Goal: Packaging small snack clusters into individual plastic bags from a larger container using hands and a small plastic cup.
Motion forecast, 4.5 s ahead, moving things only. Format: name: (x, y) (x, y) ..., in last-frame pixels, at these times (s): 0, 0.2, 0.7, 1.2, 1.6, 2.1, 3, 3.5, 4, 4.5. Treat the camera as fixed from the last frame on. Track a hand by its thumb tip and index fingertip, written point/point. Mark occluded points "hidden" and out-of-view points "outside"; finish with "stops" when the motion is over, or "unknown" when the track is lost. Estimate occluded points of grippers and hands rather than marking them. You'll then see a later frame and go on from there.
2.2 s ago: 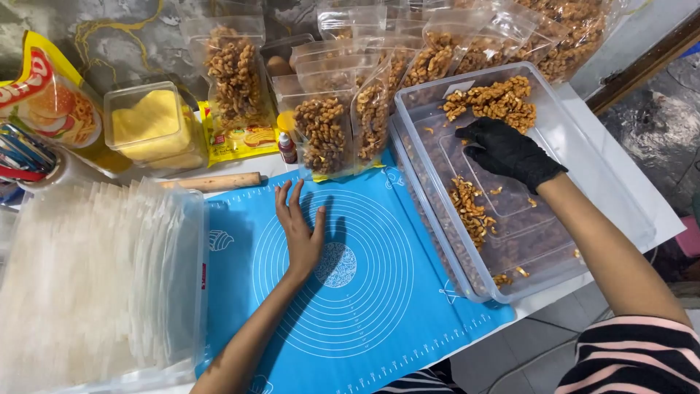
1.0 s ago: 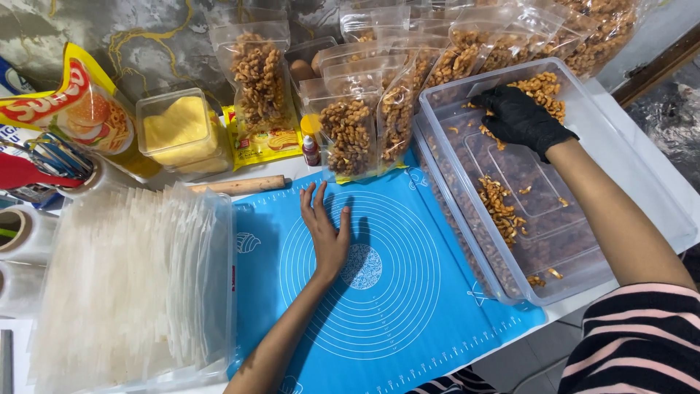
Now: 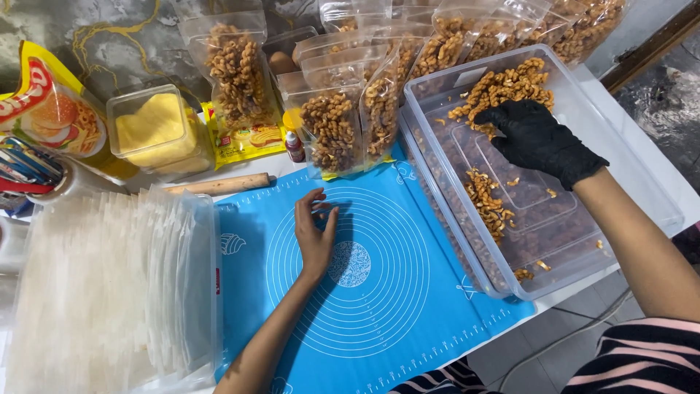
clear plastic zip bag: hidden hidden hidden (186, 217) (285, 215) (327, 258) (339, 253) (337, 231) (361, 211) (377, 207)
left hand: (335, 207)/(323, 190) (335, 207)/(329, 191) (299, 195)/(286, 187) (175, 245)/(167, 208) (262, 217)/(278, 193) (344, 227)/(365, 206) (365, 221)/(389, 206) (379, 209)/(393, 199) (388, 243)/(379, 240) (400, 254)/(391, 253)
right hand: (492, 138)/(477, 115) (498, 137)/(470, 130) (392, 306)/(374, 263) (362, 286)/(336, 268) (381, 243)/(370, 207) (393, 240)/(384, 236) (392, 243)/(382, 236) (374, 240)/(369, 244) (388, 244)/(386, 250) (391, 241)/(397, 232)

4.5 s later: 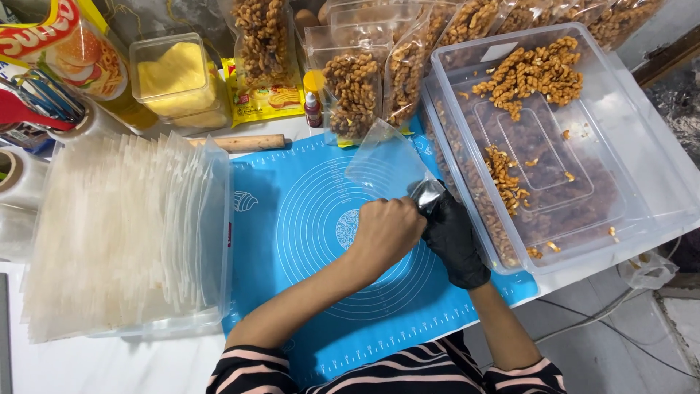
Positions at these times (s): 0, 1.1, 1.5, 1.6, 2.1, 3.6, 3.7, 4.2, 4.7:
clear plastic zip bag: (394, 175) (378, 198) (370, 206) (369, 211) (373, 199) (400, 144) (400, 144) (401, 154) (405, 154)
twisted snack cluster: hidden hidden hidden hidden hidden (509, 116) (510, 116) (495, 134) (432, 163)
left hand: (412, 224)/(403, 222) (405, 236)/(431, 166) (394, 242)/(418, 169) (385, 237)/(413, 170) (415, 242)/(419, 193) (442, 168)/(429, 119) (444, 169)/(432, 118) (447, 179)/(435, 126) (446, 184)/(440, 125)
right hand: (405, 208)/(411, 201) (415, 221)/(412, 198) (404, 222)/(400, 203) (405, 222)/(402, 199) (405, 225)/(400, 196) (502, 127)/(502, 106) (505, 126)/(502, 108) (487, 151)/(485, 125) (483, 131)/(466, 112)

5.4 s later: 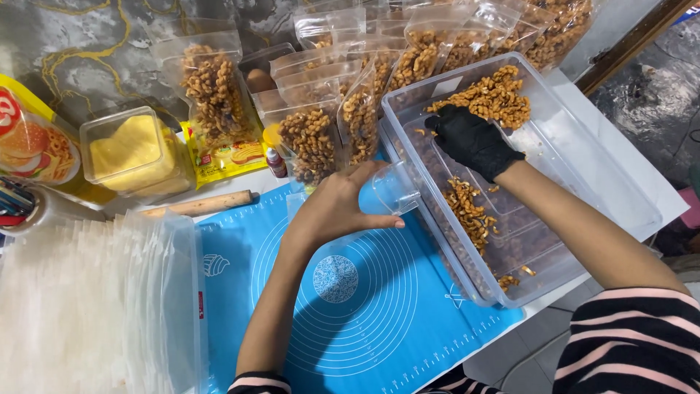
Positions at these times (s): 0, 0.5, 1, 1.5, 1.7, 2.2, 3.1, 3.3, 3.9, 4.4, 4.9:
twisted snack cluster: hidden (455, 154) (468, 142) (407, 186) (397, 199) hidden hidden hidden hidden hidden hidden
twisted snack cluster: hidden hidden hidden hidden hidden hidden (449, 134) (448, 134) (449, 131) (452, 115) (400, 191)
right hand: (436, 139)/(432, 125) (461, 153)/(452, 142) (468, 142)/(464, 123) (416, 184)/(403, 165) (413, 187)/(398, 173) (473, 126)/(465, 102) (451, 141)/(448, 125) (455, 141)/(451, 128) (453, 144)/(454, 129) (460, 123)/(460, 104) (415, 190)/(403, 166)

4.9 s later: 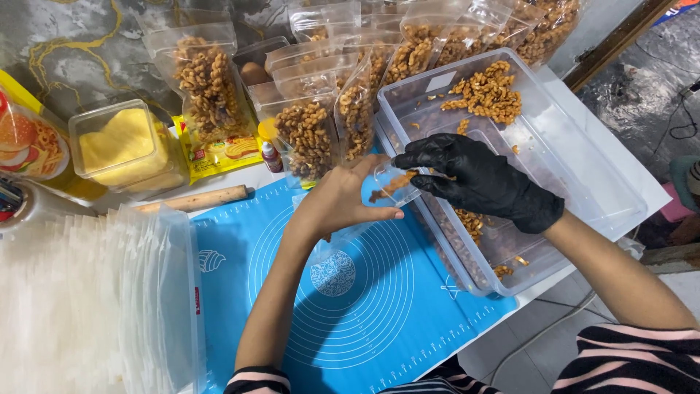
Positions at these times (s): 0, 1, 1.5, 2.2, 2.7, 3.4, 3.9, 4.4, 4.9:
twisted snack cluster: (396, 184) (378, 192) hidden hidden hidden hidden hidden hidden hidden
twisted snack cluster: (454, 153) (448, 150) (393, 193) (391, 190) hidden hidden hidden hidden hidden
twisted snack cluster: (463, 127) (463, 127) (463, 127) (463, 127) (462, 134) (395, 186) hidden hidden hidden
twisted snack cluster: hidden hidden hidden hidden hidden (449, 106) (455, 106) (434, 106) (396, 172)
right hand: (411, 183)/(400, 159) (454, 163)/(458, 143) (447, 147)/(445, 134) (409, 180)/(399, 164) (459, 146)/(455, 124) (406, 180)/(397, 165) (472, 112)/(462, 96) (442, 115)/(437, 102) (404, 175)/(396, 161)

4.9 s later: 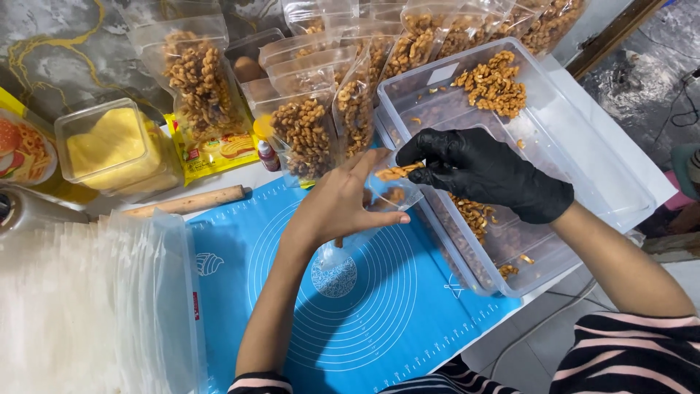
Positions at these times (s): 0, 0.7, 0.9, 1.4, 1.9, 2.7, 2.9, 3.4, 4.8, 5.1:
clear plastic zip bag: (363, 205) (364, 199) (366, 198) (365, 198) (366, 198) (363, 203) (364, 201) (366, 203) (358, 200) (349, 205)
twisted snack cluster: hidden hidden hidden (490, 107) (479, 116) (379, 182) hidden hidden hidden hidden
twisted snack cluster: hidden hidden hidden hidden hidden hidden (517, 137) (464, 133) hidden hidden
left hand: (406, 221)/(388, 154) (400, 216)/(388, 162) (400, 216)/(388, 161) (399, 215)/(387, 159) (405, 214)/(388, 154) (401, 215)/(390, 167) (400, 215)/(390, 166) (403, 216)/(390, 163) (356, 260)/(330, 173) (346, 253)/(311, 194)
right hand: (407, 175)/(398, 159) (500, 113)/(497, 93) (490, 114)/(491, 93) (485, 116)/(486, 105) (487, 105)/(482, 92) (492, 100)/(486, 90) (519, 129)/(520, 107) (459, 146)/(459, 123) (403, 175)/(389, 154) (394, 178)/(386, 160)

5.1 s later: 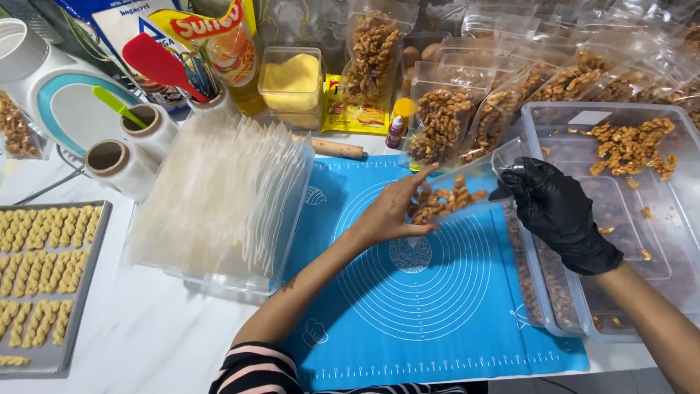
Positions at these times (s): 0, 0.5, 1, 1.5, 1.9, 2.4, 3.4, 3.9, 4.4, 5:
clear plastic zip bag: (459, 192) (472, 194) (470, 206) (495, 182) (498, 180) (503, 185) (497, 190) stops
twisted snack cluster: hidden hidden hidden hidden (609, 161) (595, 177) (559, 171) (529, 188) stops
twisted snack cluster: hidden hidden hidden hidden hidden hidden hidden hidden (579, 185) (615, 150)
left hand: (438, 231)/(434, 168) (434, 229)/(437, 173) (518, 246)/(533, 163) (529, 215)/(549, 146) (531, 215)/(551, 145) (533, 219)/(557, 148) (527, 226)/(543, 154) (526, 217)/(547, 148) (521, 212)/(547, 157) (527, 214)/(542, 148)
right hand: (511, 186)/(511, 166) (519, 196)/(522, 171) (503, 227)/(491, 204) (639, 168)/(647, 147) (608, 171)/(611, 149) (610, 186)/(615, 173) (551, 180)/(552, 151) (596, 155)/(597, 131) (575, 194)/(580, 177) (634, 154)/(612, 129)

